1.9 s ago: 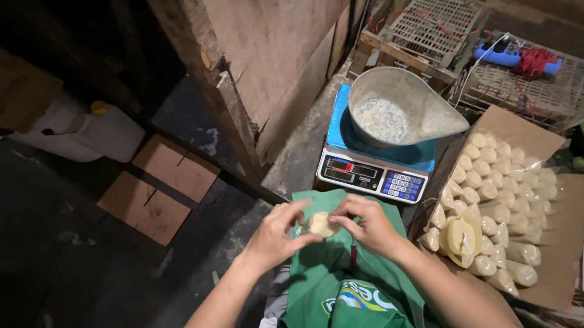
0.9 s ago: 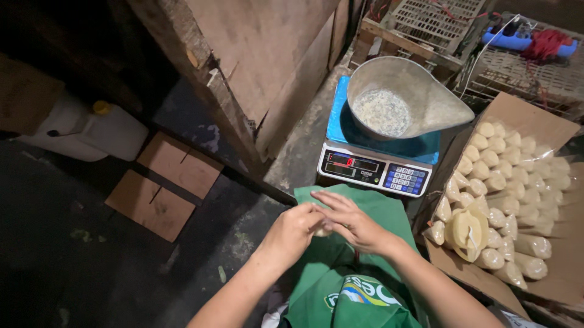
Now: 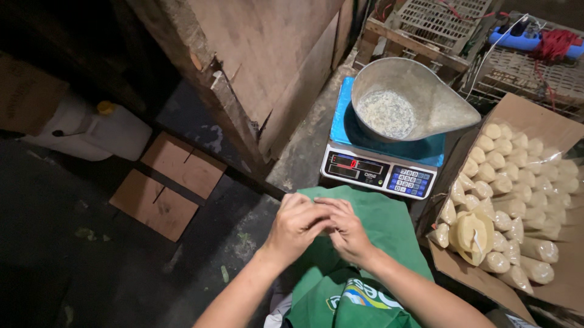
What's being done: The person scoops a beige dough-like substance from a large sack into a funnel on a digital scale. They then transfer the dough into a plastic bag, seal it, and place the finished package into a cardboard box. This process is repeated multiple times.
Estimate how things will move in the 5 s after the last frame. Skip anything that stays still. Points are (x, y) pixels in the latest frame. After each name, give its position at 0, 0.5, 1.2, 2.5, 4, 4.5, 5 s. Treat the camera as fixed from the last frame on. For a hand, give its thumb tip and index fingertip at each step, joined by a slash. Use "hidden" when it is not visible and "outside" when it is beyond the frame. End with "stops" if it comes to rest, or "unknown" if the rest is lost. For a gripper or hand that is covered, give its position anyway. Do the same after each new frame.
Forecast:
filled beige plastic bag: (328, 229) (330, 226) (334, 250) (333, 232) (343, 247) (328, 219) (327, 212)
left hand: (329, 226)/(326, 211) (342, 240)/(326, 214) (340, 277)/(352, 229) (348, 251)/(342, 221) (321, 214)/(324, 214) (276, 183)/(283, 182) (291, 190)/(295, 191)
right hand: (322, 225)/(315, 218) (336, 213)/(329, 211) (343, 246)/(337, 244) (343, 231)/(338, 228) (360, 241)/(331, 233) (371, 274)/(351, 213) (360, 209)/(344, 226)

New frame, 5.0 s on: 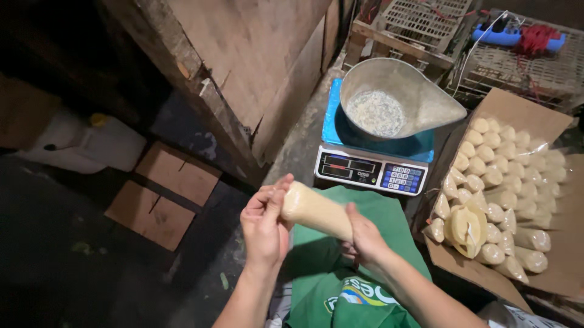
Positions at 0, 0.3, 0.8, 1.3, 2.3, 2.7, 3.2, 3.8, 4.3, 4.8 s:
filled beige plastic bag: (318, 211) (313, 231) (313, 240) (318, 242) (317, 249) (322, 234) (325, 234) (329, 233) (336, 234) (335, 234)
red lighter: hidden hidden hidden (364, 227) hidden hidden hidden (369, 241) (367, 231) (360, 229)
left hand: (279, 193)/(283, 194) (310, 217)/(309, 217) (311, 231)/(311, 231) (318, 231)/(320, 231) (329, 242)/(324, 234) (337, 235)/(329, 227) (336, 236)/(333, 229) (336, 236)/(332, 231) (342, 240)/(338, 234) (341, 240)/(338, 235)
right hand: (351, 206)/(337, 225) (333, 215)/(340, 219) (352, 253)/(357, 243) (359, 217)/(352, 211) (330, 241)/(329, 235) (336, 231)/(337, 224) (340, 226)/(342, 225) (366, 229)/(355, 224) (366, 230)/(359, 220) (362, 219)/(356, 220)

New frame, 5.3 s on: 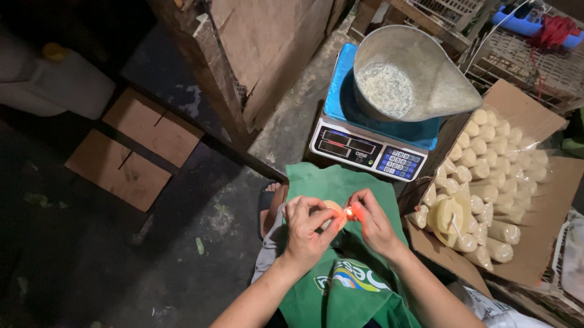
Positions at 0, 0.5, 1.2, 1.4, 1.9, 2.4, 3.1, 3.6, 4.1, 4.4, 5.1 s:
filled beige plastic bag: (332, 212) (331, 212) (332, 214) (330, 215) (327, 217) (325, 216) (322, 224) (314, 228) (298, 204) (328, 203) (413, 224)
red lighter: (352, 214) (350, 212) (356, 215) (373, 209) (366, 211) (346, 203) (339, 205) (344, 201) (344, 249) (350, 249) (363, 250)
left hand: (339, 221)/(337, 216) (340, 220)/(337, 215) (337, 220)/(334, 215) (335, 220)/(333, 214) (332, 218)/(326, 215) (333, 221)/(328, 217) (326, 224)/(307, 197) (329, 243)/(314, 207) (316, 213)/(294, 193) (318, 202)/(317, 200) (414, 206)/(404, 189)
right hand: (357, 203)/(351, 206) (356, 206)/(353, 205) (364, 209)/(360, 209) (394, 205)/(374, 203) (373, 208)/(357, 204) (351, 196)/(345, 191) (340, 204)/(336, 200) (353, 194)/(343, 199) (351, 251)/(339, 241) (353, 260)/(358, 213) (422, 249)/(421, 226)

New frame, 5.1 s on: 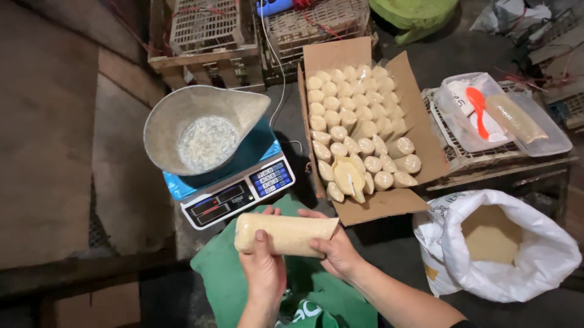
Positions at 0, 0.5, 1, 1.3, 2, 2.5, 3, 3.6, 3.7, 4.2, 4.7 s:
filled beige plastic bag: (285, 235) (330, 211) (370, 126) (358, 128) (348, 119) (344, 115) (344, 115) (344, 115) (344, 115) (344, 115) hidden
filled beige plastic bag: hidden hidden hidden hidden hidden hidden hidden hidden (366, 129) (367, 131) (369, 112)
left hand: (260, 232)/(258, 214) (295, 207)/(298, 198) (317, 206)/(310, 192) (311, 199)/(306, 188) (309, 198)/(305, 188) (306, 198)/(303, 188) (304, 198)/(302, 189) (305, 199)/(302, 190) (306, 199)/(304, 190) stops
right hand: (309, 245)/(304, 220) (351, 217)/(348, 199) (372, 130)/(385, 119) (356, 132)/(370, 120) (341, 123)/(358, 116) (341, 119)/(359, 103) (339, 121)/(360, 103) (359, 117)/(374, 106) (371, 119)/(381, 114) (367, 133)/(369, 133) (378, 108)/(382, 107)

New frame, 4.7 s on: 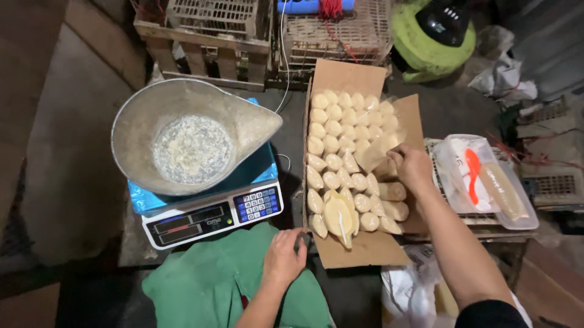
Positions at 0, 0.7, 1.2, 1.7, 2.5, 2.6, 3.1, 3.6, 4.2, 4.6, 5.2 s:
filled beige plastic bag: (378, 152) outside outside (231, 314) (201, 198) (198, 202) (195, 192) stops
small yellow spouted bowl: (339, 216) (339, 216) (339, 216) (339, 216) (339, 216) (339, 216) (339, 216) (339, 216) (345, 221) (294, 263) (254, 280)
white plastic spoon: (342, 226) (342, 226) (342, 226) (342, 226) (342, 226) (342, 226) (342, 226) (342, 226) (349, 230) (319, 274) (272, 306)
left hand: (302, 241)/(301, 231) outside/(334, 308) outside outside/(193, 322) (173, 229)/(180, 220) (167, 238)/(166, 224) (166, 286)/(162, 289) (153, 293)/(138, 289) (234, 294)/(225, 277) (232, 282)/(264, 269) (218, 285)/(251, 267)
right hand: (389, 152)/(392, 152) (343, 313)/(350, 301) outside (265, 296)/(271, 278) (227, 202)/(221, 195) (230, 209)/(226, 196) (360, 226)/(372, 216) (361, 244)/(360, 241) (355, 239)/(349, 243) (330, 287)/(321, 282) (278, 317)/(273, 305)

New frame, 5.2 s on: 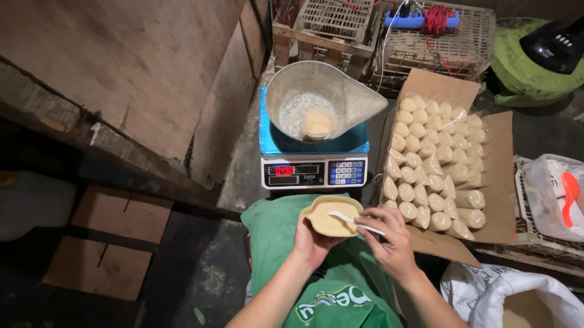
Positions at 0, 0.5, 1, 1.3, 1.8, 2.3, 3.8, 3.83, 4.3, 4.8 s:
small yellow spouted bowl: (333, 217) (331, 217) (331, 218) (326, 202) (322, 165) (311, 170) (323, 205) stops
white plastic spoon: (356, 222) (373, 215) (360, 211) (360, 191) (362, 130) (346, 124) (366, 188) (366, 188) (369, 184) (369, 184)
left hand: (309, 207)/(335, 203) (305, 209)/(329, 203) (303, 207)/(328, 199) (300, 189)/(325, 180) (296, 162)/(318, 151) (292, 166)/(314, 156) (305, 187)/(329, 178) stops
right hand: (360, 231)/(359, 219) (376, 219)/(379, 214) (370, 212)/(367, 211) (377, 192)/(373, 191) (382, 130)/(378, 131) (353, 129)/(357, 124) (380, 187)/(378, 186) stops

